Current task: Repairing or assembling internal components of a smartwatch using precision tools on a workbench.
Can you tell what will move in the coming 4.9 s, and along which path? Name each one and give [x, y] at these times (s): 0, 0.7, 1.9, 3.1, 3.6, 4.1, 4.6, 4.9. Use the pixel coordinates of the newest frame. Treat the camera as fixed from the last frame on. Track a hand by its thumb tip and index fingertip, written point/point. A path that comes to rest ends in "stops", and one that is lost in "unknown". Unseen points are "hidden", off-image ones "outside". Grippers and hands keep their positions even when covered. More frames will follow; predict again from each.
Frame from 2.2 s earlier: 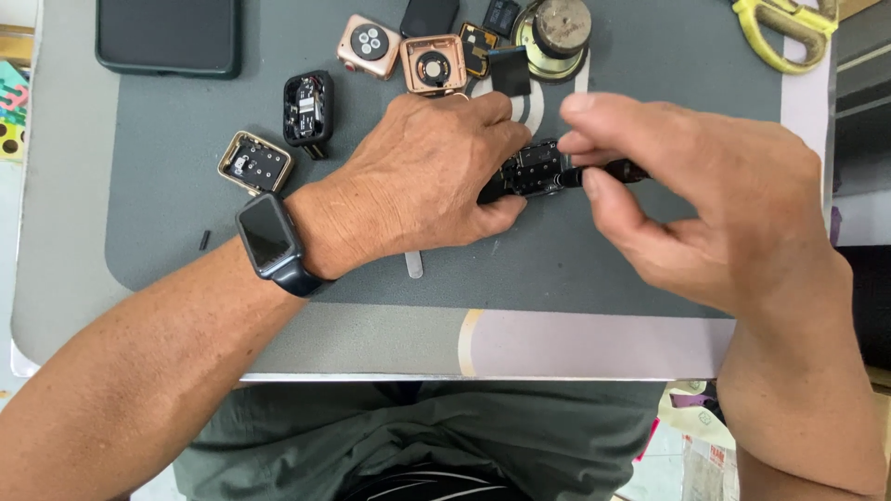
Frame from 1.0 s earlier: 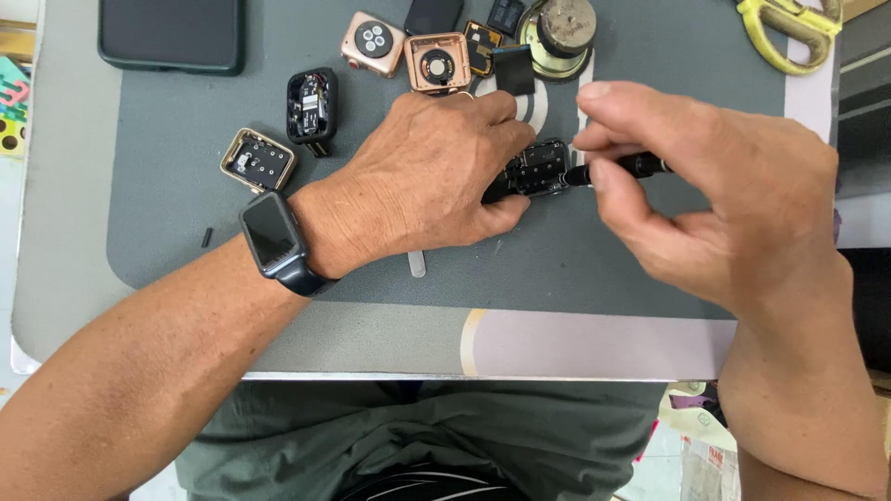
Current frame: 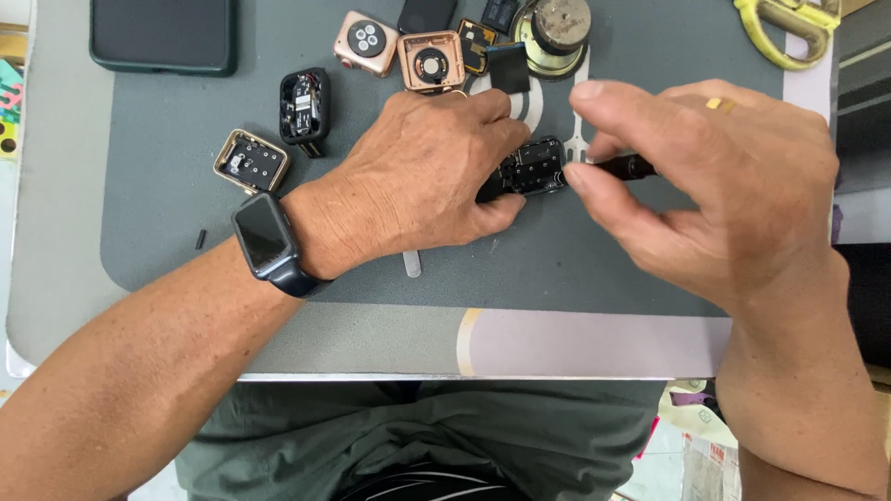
black precision screwdriver: [617, 168] [803, 57] [679, 2] [635, 54] [654, 60] [646, 81] [647, 74] [710, 99]
left hand: [514, 186]/[498, 156] [514, 198]/[499, 154] [529, 206]/[516, 146] [514, 94]/[513, 61] [504, 84]/[512, 83] [486, 84]/[472, 124] [477, 100]/[473, 110] [526, 217]/[523, 108]
right hand: [591, 134]/[589, 101] [808, 12]/outside outside [657, 26]/outside [661, 36]/outside [641, 57]/outside [638, 57]/outside [667, 74]/outside

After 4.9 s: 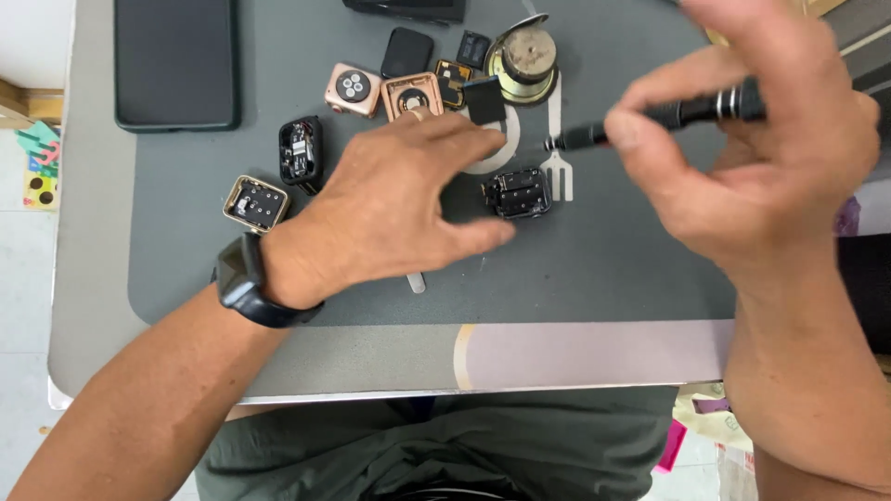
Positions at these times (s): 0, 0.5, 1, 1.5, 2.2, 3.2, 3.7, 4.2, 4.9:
black precision screwdriver: [654, 120] [604, 177] [601, 179] [590, 184] hidden [554, 192] [574, 174] [569, 182] [562, 193]
opened black smartwatch body: [519, 193] [523, 192] [522, 192] [521, 192] [495, 202] [509, 198] [522, 201] [505, 205] [510, 195]
left hand: [509, 235]/[499, 134] [515, 229]/[508, 158] [511, 227]/[509, 158] [511, 226]/[506, 165] [515, 217]/[471, 185] [502, 214]/[506, 172] [513, 231]/[538, 149] [510, 213]/[485, 183] [512, 218]/[518, 162]
right hand: [616, 99]/outside [575, 153]/[577, 116] [566, 157]/[569, 120] [553, 164]/[554, 129] [529, 192]/[503, 167] [552, 180]/[495, 149] [556, 156]/[517, 121] [537, 170]/[499, 160] [524, 166]/[513, 146]

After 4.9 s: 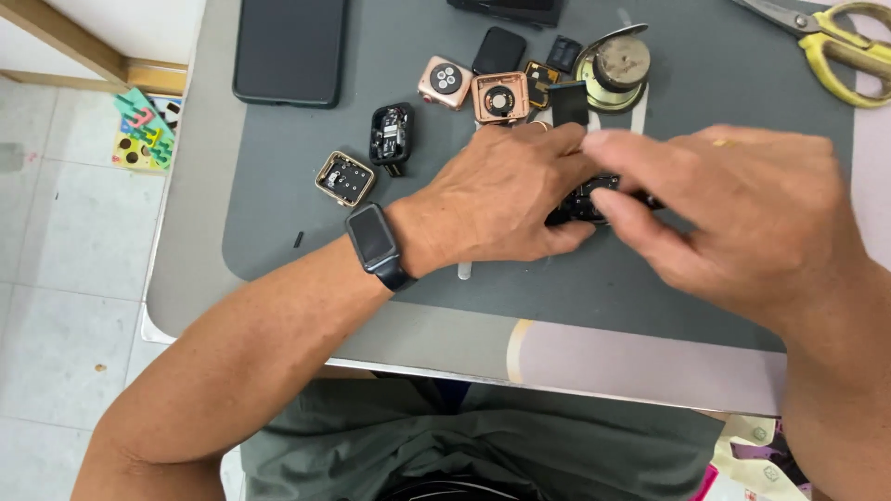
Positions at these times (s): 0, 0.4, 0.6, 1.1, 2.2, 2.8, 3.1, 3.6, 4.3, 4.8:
opened black smartwatch body: [588, 199] [591, 201] [583, 200] [583, 205] [572, 215] [582, 207] [567, 212] [575, 210] [587, 208] [589, 208]
left hand: [584, 222]/[597, 169] [585, 226]/[576, 183] [586, 223]/[598, 169] [586, 224]/[559, 186] [591, 222]/[554, 195] [592, 217]/[571, 187] [586, 212]/[557, 192] [584, 219]/[575, 193] [599, 220]/[552, 196] [595, 222]/[558, 191]
right hand: [613, 171]/[607, 149] [631, 176]/[609, 146] [616, 167]/[604, 150] [642, 191]/[593, 162] [618, 177]/[593, 167] [637, 163]/[602, 153] [624, 180]/[599, 154] [645, 191]/[583, 182] [619, 179]/[594, 174] [639, 200]/[589, 178]

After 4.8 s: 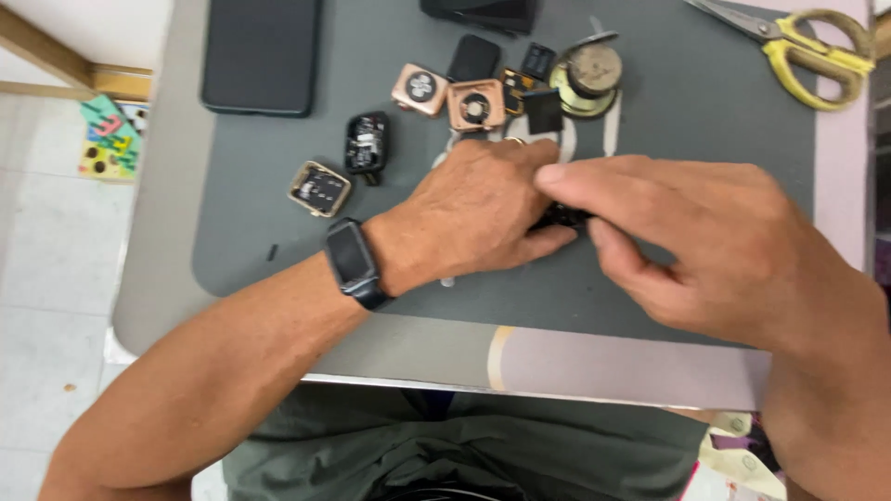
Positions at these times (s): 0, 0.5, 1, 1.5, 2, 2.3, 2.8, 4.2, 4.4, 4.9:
opened black smartwatch body: [564, 214] [556, 212] [558, 214] [564, 212] [551, 220] [568, 214] [559, 223] [546, 215] [546, 223] [552, 215]
left hand: [570, 228]/[533, 198] [574, 226]/[540, 195] [571, 223]/[539, 192] [561, 227]/[552, 188] [570, 223]/[521, 204] [563, 231]/[537, 198] [565, 230]/[524, 203] [568, 224]/[537, 196] [568, 228]/[526, 199] [564, 223]/[547, 194]
right hand: [610, 208]/[559, 188] [600, 177]/[574, 168] [601, 198]/[569, 176] [605, 191]/[570, 159] [596, 196]/[573, 193] [608, 188]/[590, 181] [621, 203]/[561, 191] [586, 185]/[573, 173] [614, 208]/[549, 187] [603, 175]/[579, 173]

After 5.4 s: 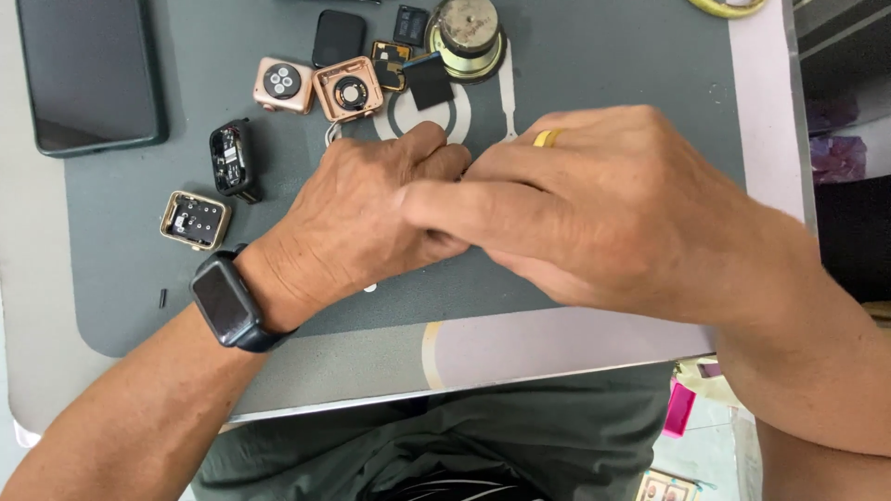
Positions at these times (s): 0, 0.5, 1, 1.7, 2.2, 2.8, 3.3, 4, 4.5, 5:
black precision screwdriver: hidden hidden hidden hidden hidden hidden [557, 156] [582, 127] [553, 143] [557, 141]
opened black smartwatch body: [452, 207] [448, 218] [476, 190] [466, 198] [461, 198] [466, 208] [506, 190] [506, 197] [493, 195] [490, 191]
left hand: [468, 201]/[442, 181] [463, 203]/[428, 185] [470, 212]/[468, 149] [463, 217]/[436, 189] [463, 214]/[438, 186] [472, 222]/[439, 180] [493, 217]/[492, 157] [503, 230]/[495, 167] [495, 228]/[472, 169] [488, 225]/[473, 163]
right hand: [480, 169]/[422, 206] [451, 162]/[438, 157] [475, 144]/[430, 115] [460, 158]/[416, 140] [456, 159]/[416, 140] [469, 161]/[422, 164] [553, 148]/[499, 143] [538, 107]/[534, 69] [548, 117]/[491, 88] [516, 107]/[503, 83]

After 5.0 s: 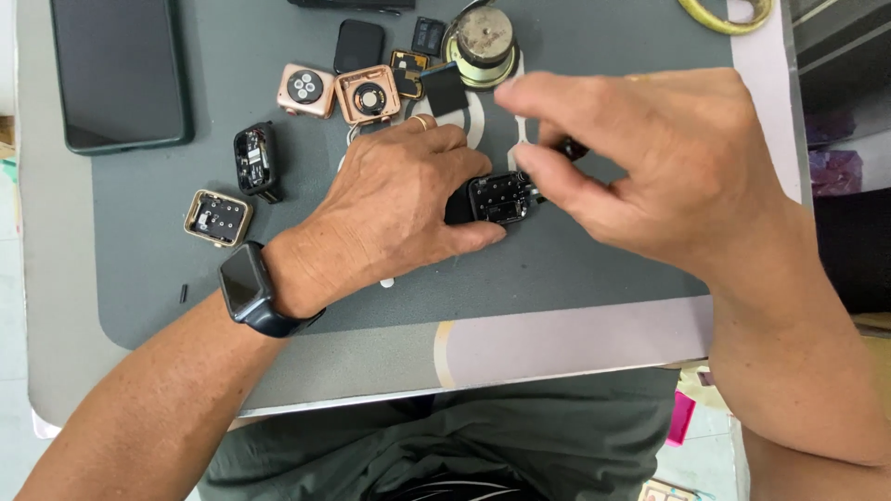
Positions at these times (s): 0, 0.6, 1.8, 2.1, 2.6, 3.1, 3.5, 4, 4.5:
black precision screwdriver: [567, 150] [561, 160] [544, 166] [546, 162] [570, 148] [553, 159] [567, 145] [553, 156] [575, 143]
right hand: [528, 118]/[518, 96] [523, 136]/[508, 111] [558, 152]/[486, 122] [561, 151]/[490, 109] [530, 118]/[522, 99] [533, 135]/[499, 114] [525, 123]/[518, 66] [557, 147]/[504, 92] [539, 117]/[529, 83]

